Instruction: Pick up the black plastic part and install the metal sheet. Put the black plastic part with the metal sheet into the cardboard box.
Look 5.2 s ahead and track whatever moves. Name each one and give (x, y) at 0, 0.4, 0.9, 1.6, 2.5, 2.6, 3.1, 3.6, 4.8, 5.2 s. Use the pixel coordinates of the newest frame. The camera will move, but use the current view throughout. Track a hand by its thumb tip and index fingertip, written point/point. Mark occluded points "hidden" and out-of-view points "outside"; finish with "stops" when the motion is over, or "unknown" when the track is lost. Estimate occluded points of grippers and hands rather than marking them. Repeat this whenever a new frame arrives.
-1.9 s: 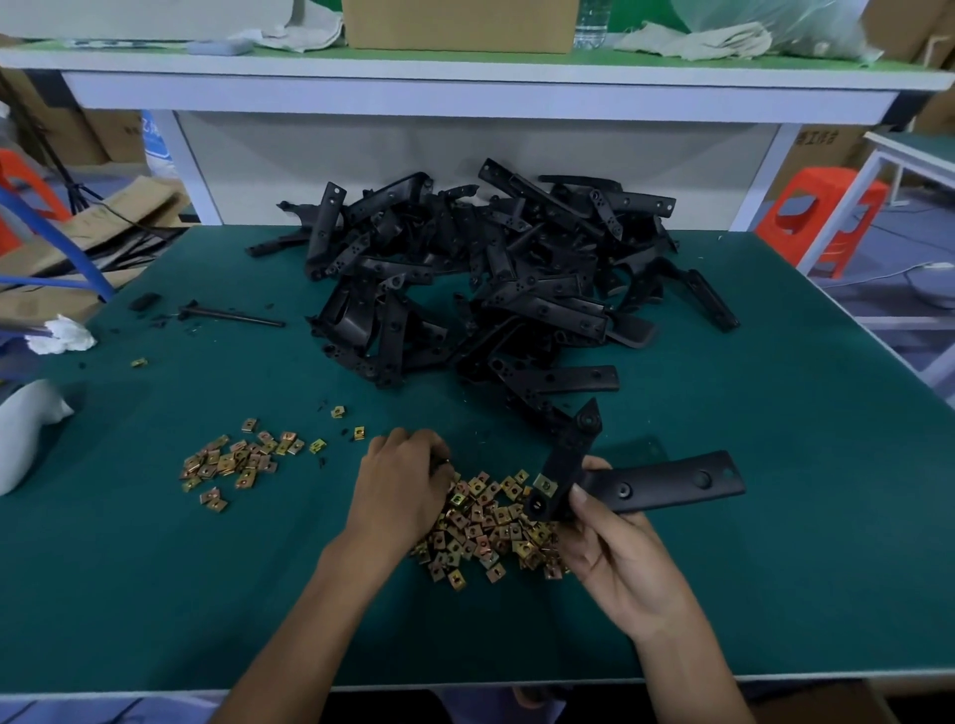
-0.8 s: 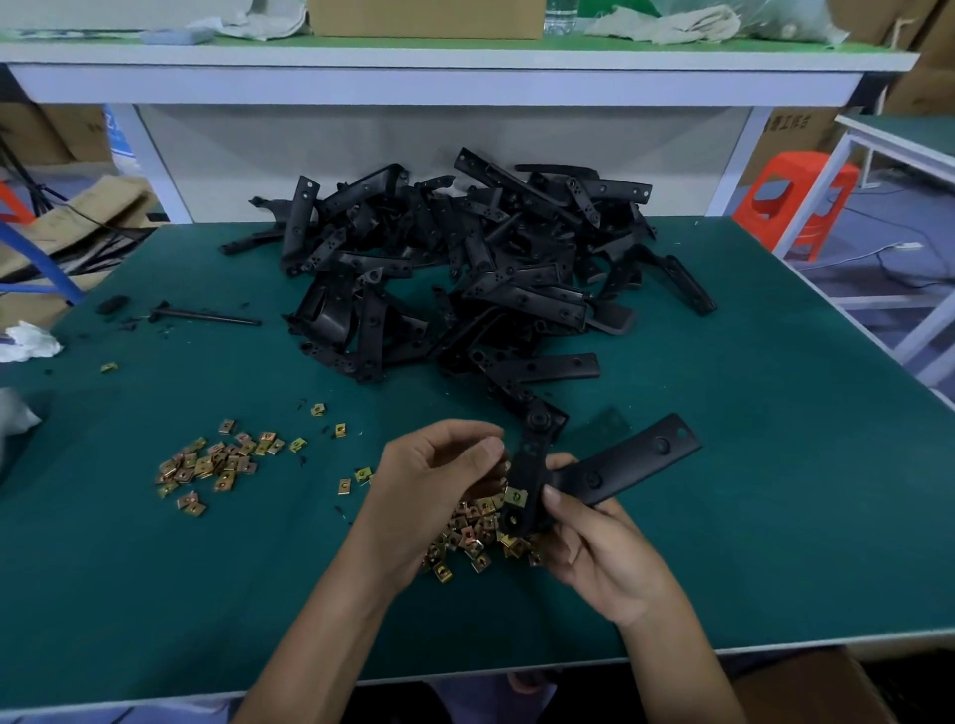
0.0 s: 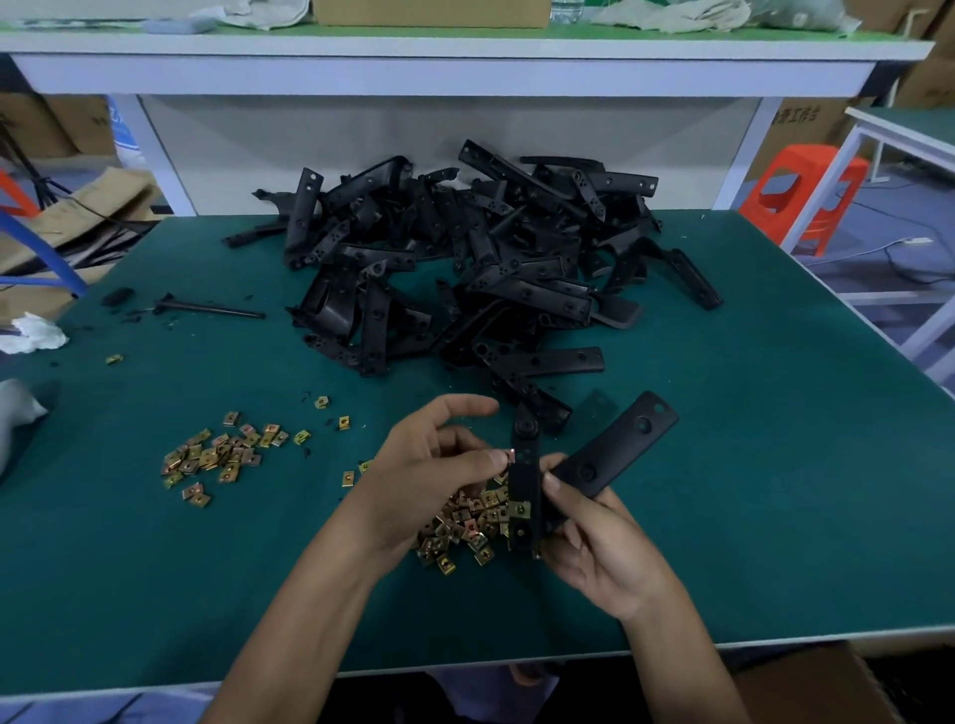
black plastic bracket: (582, 469) (572, 477) (802, 592) hidden hidden hidden hidden hidden hidden hidden
black plastic bracket: (522, 387) (522, 387) (522, 387) (522, 387) (558, 298) (530, 374) (643, 454) (651, 465) (625, 471) (643, 472)
brass metal clip: (509, 455) (506, 469) (725, 518) hidden hidden hidden hidden hidden hidden hidden
brass metal clip: hidden hidden hidden hidden hidden hidden hidden hidden (543, 468) (575, 452)
left hand: (501, 459)/(498, 411) (501, 472)/(502, 430) (509, 461)/(526, 449) (498, 471)/(520, 469) (443, 448)/(457, 440) (469, 441)/(475, 427) (516, 441)/(503, 446) (492, 430)/(514, 411) (533, 458)/(542, 492) (501, 430)/(515, 457)
right hand: (542, 480)/(533, 482) (526, 492)/(526, 493) (735, 597)/(736, 564) (761, 508)/(766, 491) (620, 343)/(598, 355) (603, 399)/(584, 417) (642, 431)/(614, 412) (649, 434)/(606, 415) (583, 458)/(588, 427) (599, 453)/(606, 423)

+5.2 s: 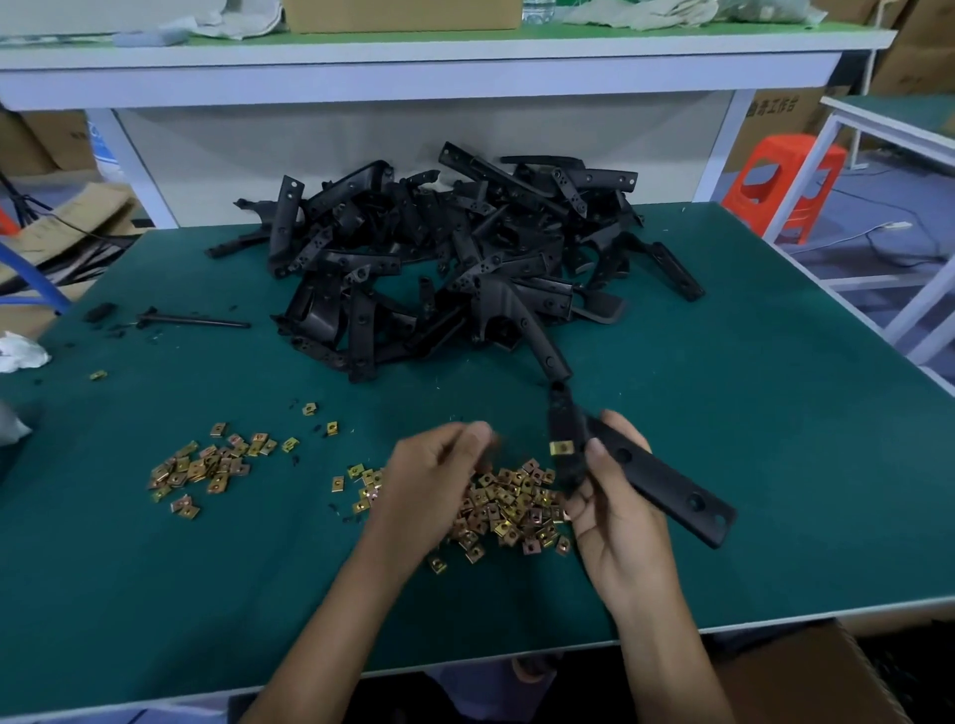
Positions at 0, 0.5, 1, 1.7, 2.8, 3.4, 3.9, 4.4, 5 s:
black plastic bracket: (627, 463) (636, 452) (611, 455) (598, 451) (591, 454) (626, 462) hidden hidden hidden
brass metal clip: (561, 446) (574, 434) (550, 460) (532, 470) hidden hidden hidden hidden hidden
brass metal clip: hidden hidden hidden (505, 424) (504, 424) (532, 420) hidden hidden hidden
left hand: (486, 428)/(502, 454) (498, 466)/(494, 456) (489, 424)/(498, 427) (504, 433)/(515, 426) (541, 435)/(524, 441) (545, 424)/(537, 459) unknown
right hand: (584, 446)/(590, 417) (591, 434)/(597, 403) (570, 445)/(567, 411) (560, 442)/(559, 407) (552, 446)/(560, 414) (577, 448)/(584, 414) unknown

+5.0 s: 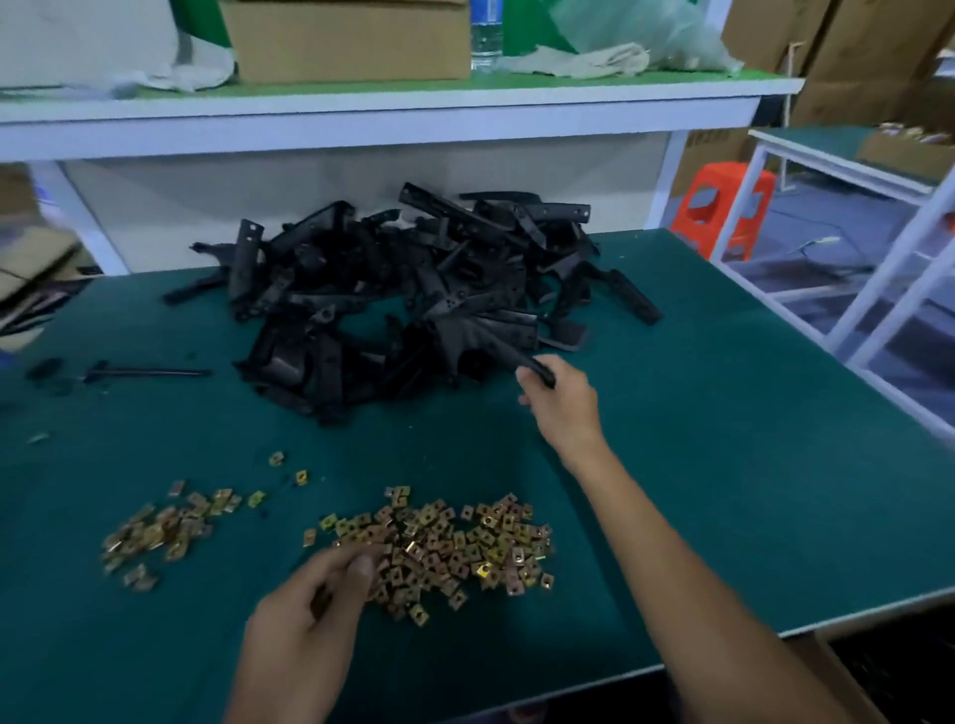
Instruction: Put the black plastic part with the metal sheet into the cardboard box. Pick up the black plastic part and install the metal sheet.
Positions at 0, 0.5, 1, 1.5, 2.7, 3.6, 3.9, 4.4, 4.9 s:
black plastic bracket: (489, 343) (624, 438) (572, 429) (533, 418) (549, 496) (567, 498) stops
brass metal clip: hidden hidden hidden hidden (474, 530) (498, 519) (497, 523) (498, 528) (495, 532)
left hand: (372, 550)/(389, 541) (465, 494)/(468, 465) (469, 502)/(460, 498) (447, 526)/(456, 521) (464, 535)/(460, 516) (390, 491)/(392, 468) (387, 502)/(393, 486) (399, 476)/(398, 467) (438, 493)/(453, 482)
right hand: (521, 369)/(522, 377) (629, 416)/(665, 431) (579, 433)/(606, 415) (546, 406)/(542, 402) (533, 509)/(522, 472) (551, 504)/(538, 467) stops

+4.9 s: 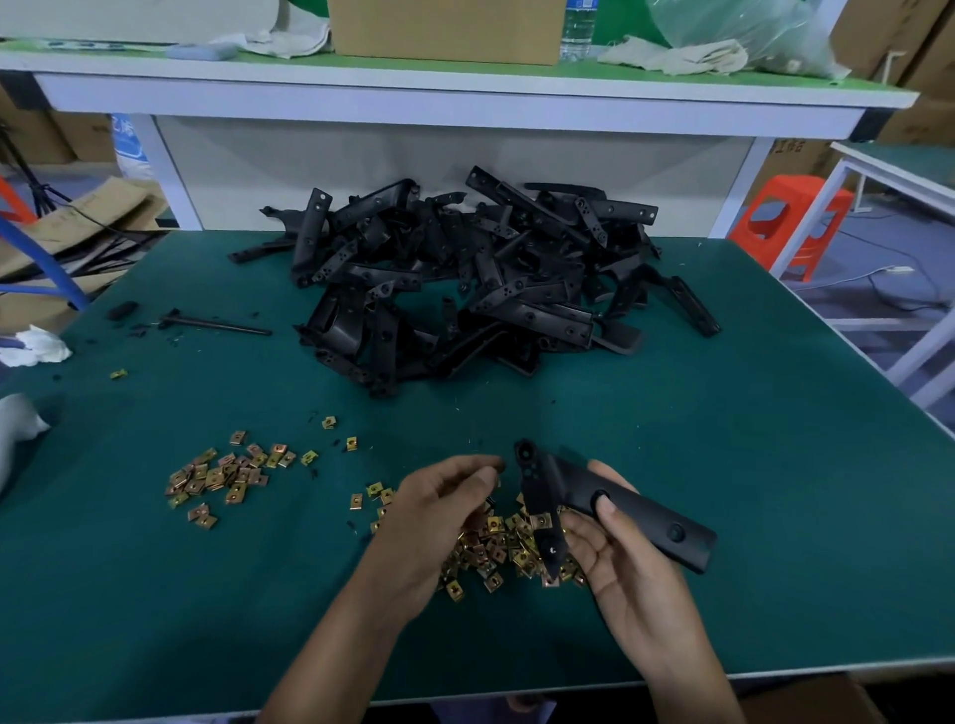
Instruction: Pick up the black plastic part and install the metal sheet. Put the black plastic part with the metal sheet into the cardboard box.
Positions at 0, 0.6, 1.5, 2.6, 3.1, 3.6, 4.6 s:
black plastic bracket: (609, 502) (606, 501) (589, 501) hidden hidden hidden hidden
black plastic bracket: (543, 319) (543, 319) (543, 319) (543, 319) (543, 319) (522, 322) (597, 428)
brass metal clip: (540, 521) (540, 523) (513, 525) hidden hidden hidden hidden
left hand: (491, 475)/(506, 466) (500, 483)/(514, 471) (504, 475)/(483, 449) unknown
right hand: (596, 503)/(584, 466) (597, 506)/(582, 466) (578, 512)/(583, 465) outside (608, 419)/(608, 404) (536, 341)/(548, 327) (608, 468)/(639, 403)

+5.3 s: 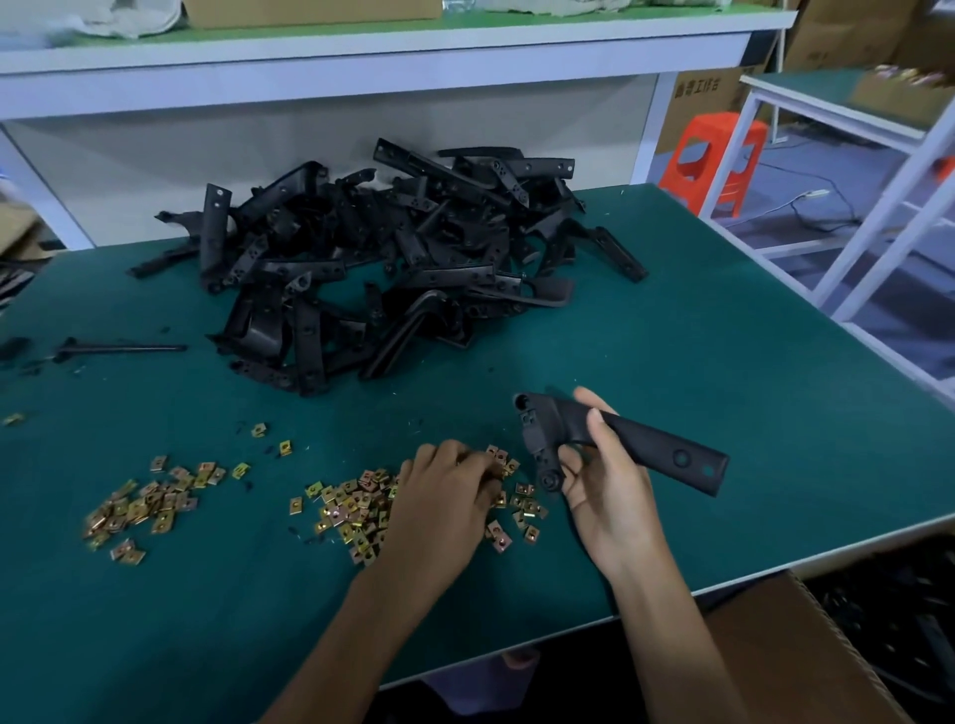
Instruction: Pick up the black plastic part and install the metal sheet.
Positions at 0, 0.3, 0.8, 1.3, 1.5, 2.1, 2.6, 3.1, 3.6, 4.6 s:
black plastic bracket: (612, 433) (608, 448) (583, 432) (584, 431) (584, 432) (585, 431) (582, 431) (578, 431) stops
brass metal clip: hidden hidden hidden hidden hidden hidden hidden (443, 434) (496, 458) (512, 454)
left hand: (499, 473)/(498, 456) (463, 450)/(472, 437) (442, 458)/(440, 446) (421, 446)/(428, 442) (428, 459)/(431, 443) (419, 448)/(415, 449) (427, 473)/(418, 473) (435, 438)/(448, 426) (495, 472)/(496, 457) (484, 450)/(484, 423)
right hand: (586, 413)/(570, 390) (584, 426)/(561, 399) (563, 405)/(541, 381) (567, 407)/(541, 384) (567, 406)/(540, 385) (567, 408)/(542, 387) (566, 408)/(541, 388) (558, 409)/(537, 387) (528, 434)/(528, 393) (521, 432)/(523, 392)

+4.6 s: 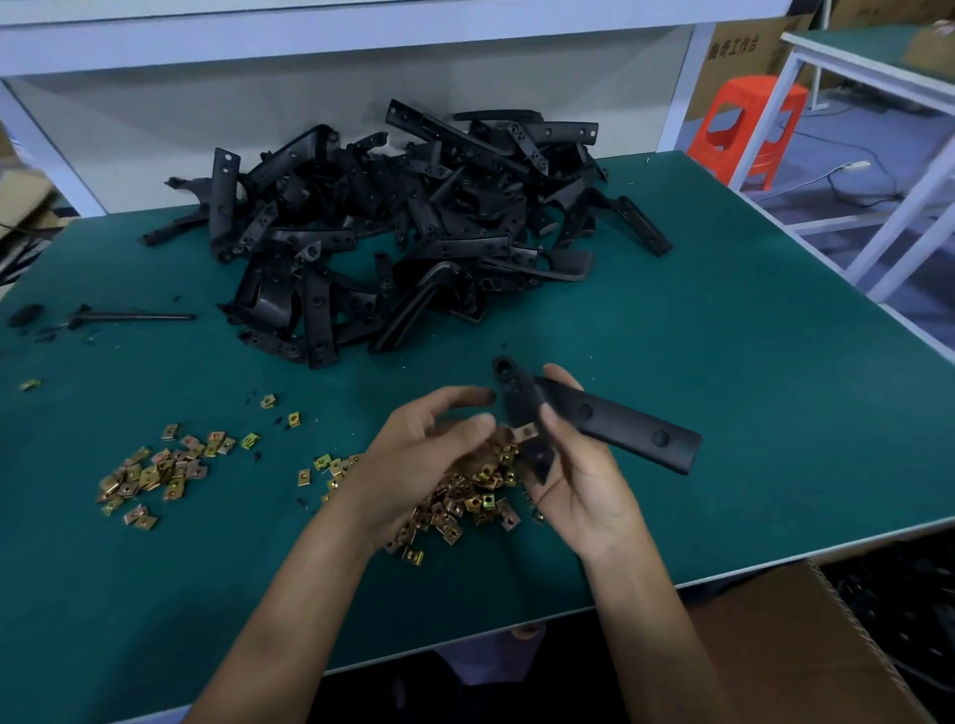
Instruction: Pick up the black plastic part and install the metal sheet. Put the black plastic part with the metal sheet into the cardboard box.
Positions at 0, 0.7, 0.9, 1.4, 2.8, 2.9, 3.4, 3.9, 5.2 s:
black plastic bracket: (585, 412) (602, 413) (599, 412) (586, 416) (669, 475) (810, 531) hidden hidden hidden
black plastic bracket: (463, 249) (463, 249) (463, 249) (463, 249) (463, 249) (463, 249) (463, 249) (476, 253) (536, 342)
brass metal clip: (524, 433) (548, 423) (544, 424) (533, 438) (585, 498) (718, 516) hidden hidden hidden
brass metal clip: hidden hidden hidden (501, 394) (571, 444) (711, 461) hidden hidden hidden
left hand: (494, 428)/(495, 400) (466, 404)/(465, 418) (468, 413)/(458, 429) (497, 405)/(504, 392) (540, 436)/(545, 413) (555, 442)/(561, 423) (570, 458)/(582, 443) (408, 457)/(423, 449) (459, 336)/(488, 334)
right hand: (534, 411)/(537, 369) (557, 407)/(557, 369) (552, 410)/(553, 370) (539, 411)/(537, 372) (607, 477)/(612, 424) (744, 505)/(751, 458) (940, 571)/(909, 549) (507, 263)/(525, 251) (693, 409)/(583, 303)

